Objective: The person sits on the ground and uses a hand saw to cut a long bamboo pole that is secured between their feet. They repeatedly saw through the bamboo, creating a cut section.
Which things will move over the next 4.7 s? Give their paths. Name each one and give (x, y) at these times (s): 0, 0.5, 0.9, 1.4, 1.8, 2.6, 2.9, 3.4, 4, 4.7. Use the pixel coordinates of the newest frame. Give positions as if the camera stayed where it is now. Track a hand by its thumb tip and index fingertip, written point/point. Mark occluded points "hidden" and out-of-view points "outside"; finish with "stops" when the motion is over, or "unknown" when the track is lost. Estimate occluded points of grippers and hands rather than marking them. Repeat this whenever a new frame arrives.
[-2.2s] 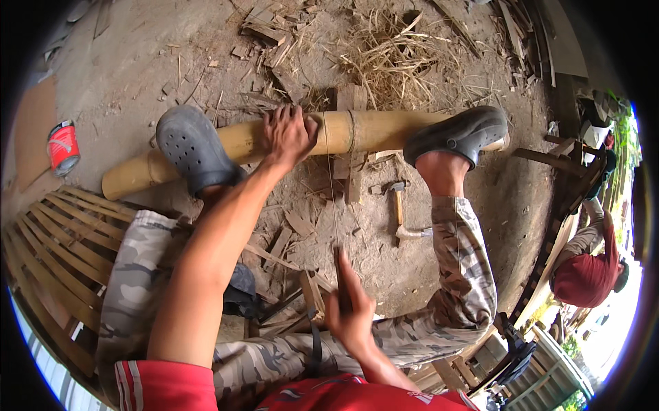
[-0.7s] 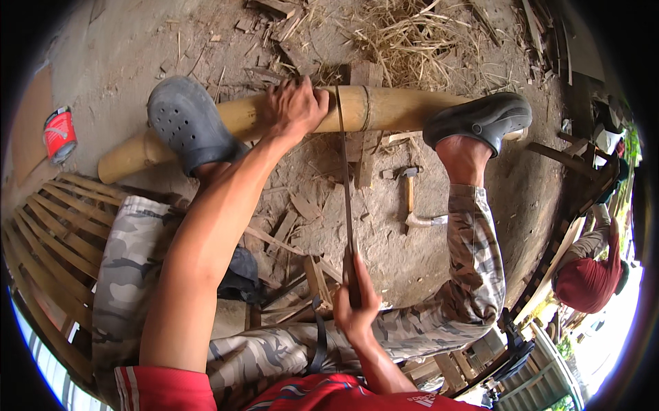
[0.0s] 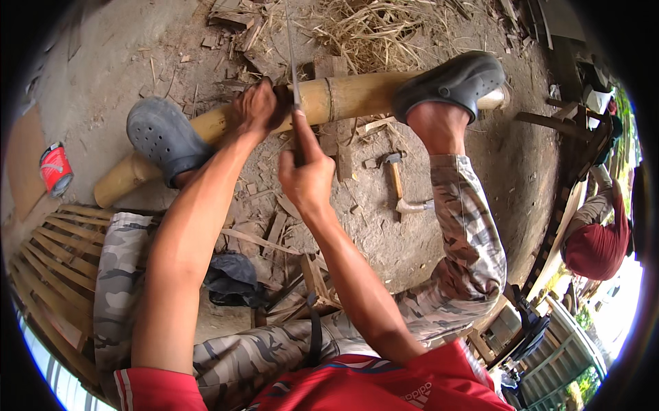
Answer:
hand saw with wooden handle: (295, 90) (293, 75) (298, 97) (303, 85) (301, 115) (309, 175) (299, 100) (371, 266) (363, 218) (319, 192)
long bamboo pole: (297, 104) (294, 104) (293, 107) (299, 105) (288, 105) (287, 108) (292, 101) (287, 102) (280, 107) (285, 104)
left hand: (284, 90)/(272, 93) (280, 91)/(269, 91) (286, 91)/(269, 79) (290, 87)/(277, 90) (283, 85)/(272, 89) (270, 87)/(265, 92) (271, 84)/(269, 82) (287, 87)/(276, 75) (305, 150)/(301, 121) (280, 90)/(267, 86)
right hand: (294, 161)/(305, 120) (301, 143)/(311, 107) (307, 166)/(315, 125) (304, 163)/(313, 126) (313, 183)/(319, 145) (319, 233)/(324, 192) (300, 172)/(308, 129) (376, 329)/(402, 298) (364, 298)/(390, 264) (323, 258)/(335, 225)

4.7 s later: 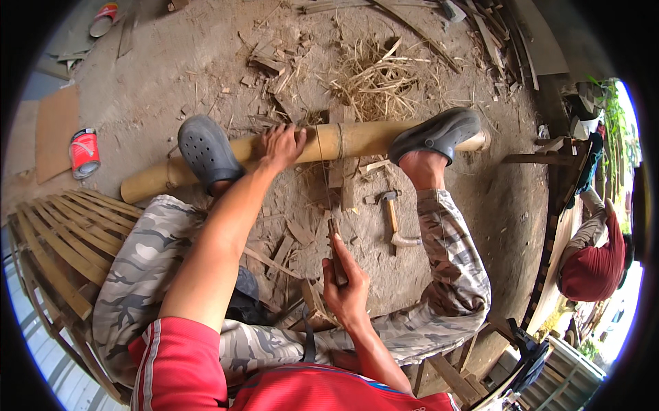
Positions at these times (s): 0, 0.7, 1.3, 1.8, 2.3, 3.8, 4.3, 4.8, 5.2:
hand saw with wooden handle: (329, 206) (324, 140) (317, 154) (319, 183) (326, 204) (333, 218) (328, 217) (332, 226) (321, 195)
right hand: (327, 261)/(340, 233) (323, 186)/(333, 155) (326, 206)/(331, 173) (327, 227)/(330, 191) (333, 254)/(336, 221) (330, 273)/(338, 240) (326, 270)/(334, 235) (332, 284)/(339, 250) (324, 243)/(332, 209)

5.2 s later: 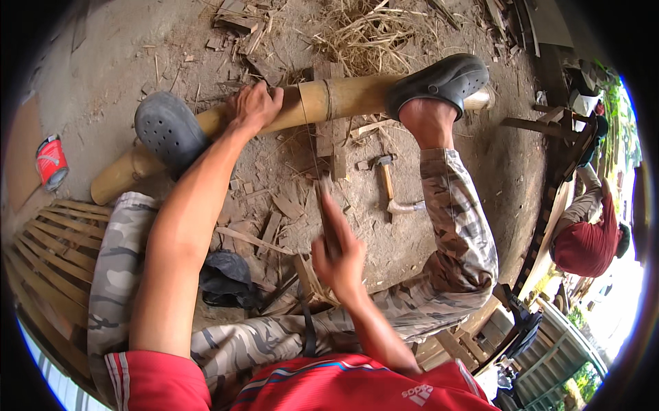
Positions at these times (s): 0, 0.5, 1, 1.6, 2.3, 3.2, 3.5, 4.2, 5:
hand saw with wooden handle: (317, 173) (316, 131) (312, 114) (322, 110) (324, 184) (332, 192) (324, 167) (319, 113) (329, 197)
left hand: (283, 89)/(267, 93) (288, 132)/(277, 86) (289, 133)/(277, 82) (293, 126)/(282, 80) (282, 127)/(268, 84) (284, 130)/(273, 82) stops
right hand: (323, 229)/(331, 190) (312, 177)/(335, 136) (304, 159)/(329, 124) (327, 155)/(339, 119) (328, 239)/(339, 188) (340, 249)/(349, 198) (338, 231)/(345, 182) (323, 185)/(336, 138) (341, 258)/(349, 213)

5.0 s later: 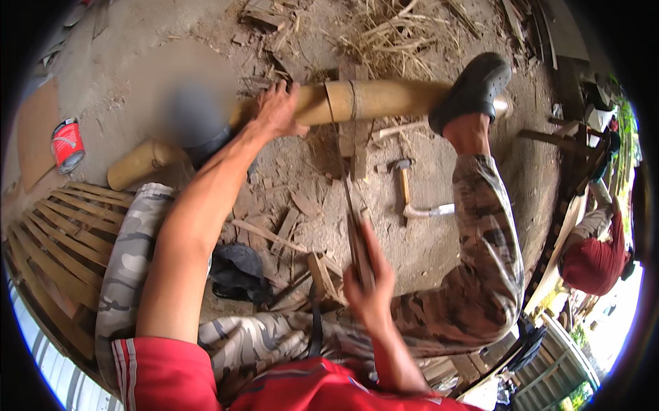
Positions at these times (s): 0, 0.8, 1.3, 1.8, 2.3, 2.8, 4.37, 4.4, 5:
hand saw with wooden handle: (349, 195) (343, 189) (354, 207) (356, 194) (345, 172) (339, 133) (333, 150) (337, 176) (345, 158)
right hand: (357, 256)/(367, 212) (348, 244)/(358, 195) (356, 267)/(363, 219) (360, 263)/(375, 217) (356, 231)/(367, 178) (352, 201)/(362, 154) (344, 217)/(349, 170) (350, 236)/(356, 188) (358, 221)/(368, 171)

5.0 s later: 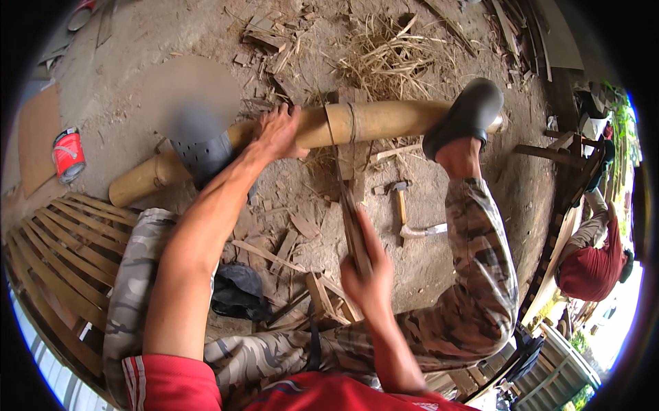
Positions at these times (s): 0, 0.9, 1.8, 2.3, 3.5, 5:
hand saw with wooden handle: (343, 185) (353, 209) (353, 205) (341, 185) (333, 179) (350, 212)
left hand: (303, 151)/(297, 104) (305, 152)/(297, 104) (302, 155)/(296, 108) (304, 153)/(298, 105) (297, 152)/(288, 103) (300, 147)/(285, 113)
right hand: (355, 246)/(365, 198) (360, 270)/(371, 226) (361, 261)/(369, 213) (352, 245)/(362, 197) (347, 240)/(357, 195) (353, 275)/(365, 231)

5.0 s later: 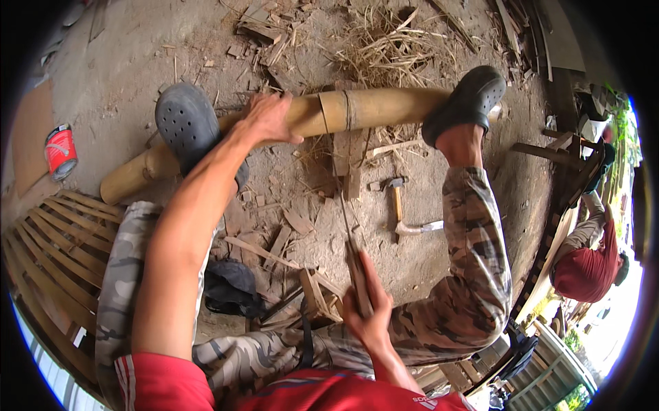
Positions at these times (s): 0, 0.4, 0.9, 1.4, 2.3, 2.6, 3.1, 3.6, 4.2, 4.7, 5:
hand saw with wooden handle: (344, 211) (328, 166) (326, 164) (334, 173) (325, 138) (327, 126) (334, 106) (333, 98) (331, 180) (345, 199) (332, 115)
left hand: (291, 141)/(276, 105) (290, 142)/(278, 103) (295, 145)/(278, 109) (294, 137)/(274, 105) (296, 145)/(287, 99) (295, 146)/(287, 95) (307, 143)/(299, 96) (301, 141)/(291, 96) (292, 146)/(279, 100) (293, 141)/(282, 95) (300, 141)/(290, 91)
right hand: (347, 276)/(360, 230) (335, 228)/(351, 182) (335, 227)/(349, 184) (339, 243)/(354, 199) (340, 204)/(352, 161) (338, 203)/(354, 157) (338, 159)/(354, 128) (333, 152)/(343, 122) (338, 244)/(351, 200) (352, 265)/(365, 222) (337, 180)/(349, 136)

